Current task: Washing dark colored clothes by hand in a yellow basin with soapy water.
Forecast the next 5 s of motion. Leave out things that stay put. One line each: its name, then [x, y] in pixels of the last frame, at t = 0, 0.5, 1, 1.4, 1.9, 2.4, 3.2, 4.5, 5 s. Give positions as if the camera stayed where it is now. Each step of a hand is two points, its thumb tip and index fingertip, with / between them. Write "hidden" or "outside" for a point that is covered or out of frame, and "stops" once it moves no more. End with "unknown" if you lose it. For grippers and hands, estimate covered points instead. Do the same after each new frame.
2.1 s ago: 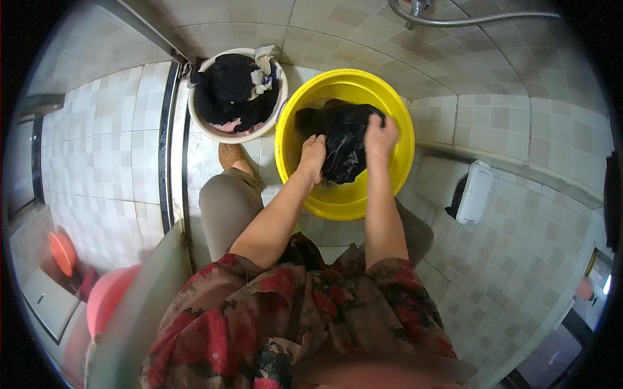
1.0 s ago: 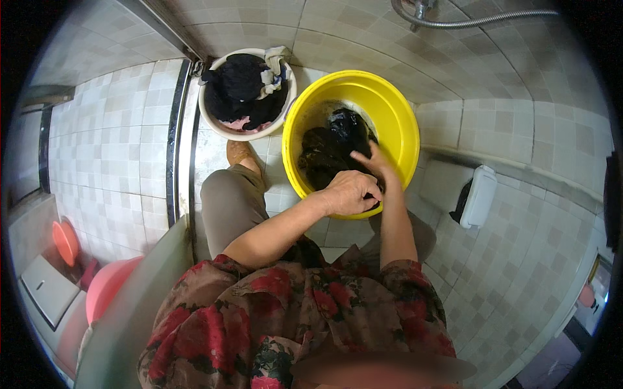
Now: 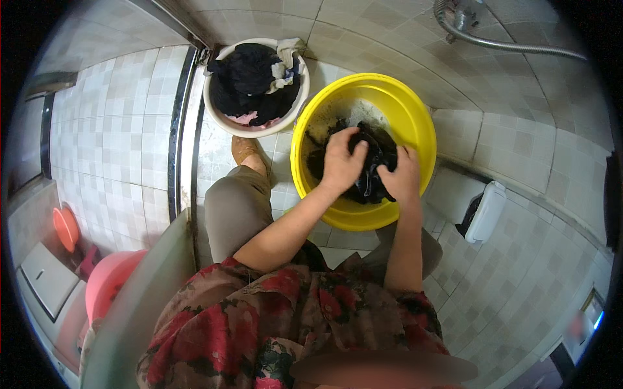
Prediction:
wet black garment: [368, 165] [353, 157] [346, 164] [354, 139] [356, 141] [369, 153] [360, 154] [385, 152] [373, 140]
left hand: [361, 147]/[354, 131] [345, 141]/[326, 129] [321, 128]/[350, 134] [351, 141]/[357, 138] [362, 170]/[372, 156] [375, 180]/[379, 173] [332, 134]/[338, 125] [372, 149]/[368, 115] [386, 122]/[391, 121]
right hand: [376, 162]/[389, 141] [355, 134]/[367, 120] [352, 180]/[356, 164] [377, 120]/[383, 121] [395, 160]/[393, 150] [386, 153]/[381, 146] [386, 179]/[382, 172] [429, 130]/[424, 124] [403, 131]/[410, 104]

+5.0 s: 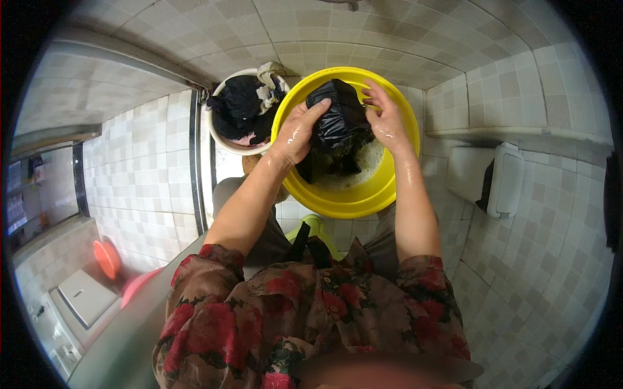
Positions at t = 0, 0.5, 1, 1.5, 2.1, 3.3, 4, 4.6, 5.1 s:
wet black garment: [336, 124] [349, 134] [356, 121] [361, 121] [361, 125] [330, 122] [326, 120] [351, 130] [376, 127]
left hand: [329, 101]/[338, 99] [349, 120]/[338, 106] [362, 147]/[339, 146] [338, 125]/[333, 114] [324, 104]/[328, 109] [343, 98]/[356, 105] [345, 109]/[353, 113] [338, 93]/[338, 101] [344, 133]/[343, 124]
right hand: [370, 110]/[367, 83] [367, 106]/[358, 96] [391, 101]/[384, 92] [403, 99]/[392, 79] [426, 96]/[414, 94] [351, 95]/[359, 103] [349, 96]/[353, 100] [363, 95]/[366, 88] [426, 94]/[419, 88]

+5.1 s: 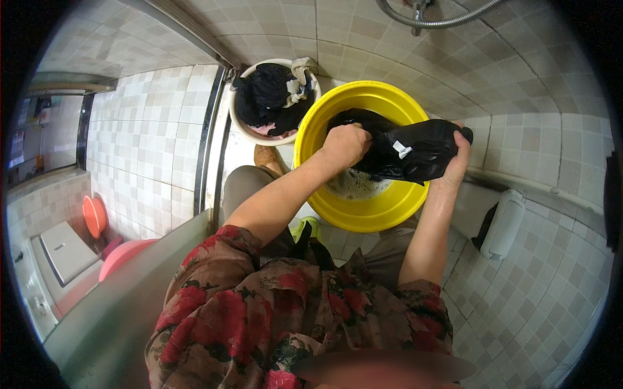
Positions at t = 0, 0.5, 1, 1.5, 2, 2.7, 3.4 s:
wet black garment: [401, 150] [400, 149] [392, 145] [371, 145] [358, 127] [361, 158] [394, 142]
left hand: [367, 148]/[367, 138] [371, 141]/[367, 136] [368, 103]/[360, 117] [363, 108]/[368, 122] [328, 92]/[347, 116] [346, 97]/[358, 121] [364, 150]/[363, 137]
right hand: [458, 132]/[451, 124] [453, 128]/[447, 120] [437, 118]/[433, 113] [373, 114]/[385, 116] [341, 134]/[353, 132] [354, 140]/[362, 112] [439, 120]/[438, 116]

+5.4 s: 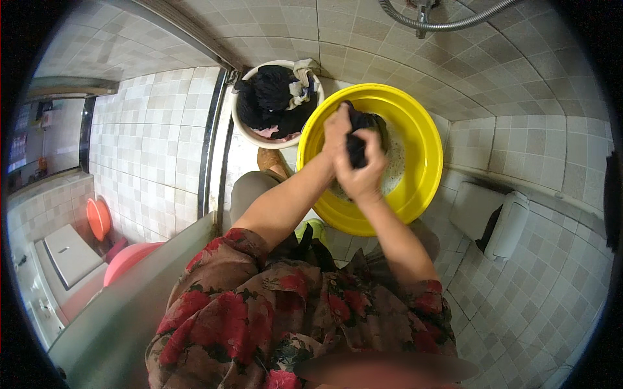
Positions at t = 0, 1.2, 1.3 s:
wet black garment: [362, 134] [402, 143] [406, 143]
left hand: [354, 109]/[356, 116] [389, 137]/[384, 134] [390, 140]/[382, 136]
right hand: [344, 144]/[355, 132] [425, 120]/[430, 117] [431, 120]/[436, 117]

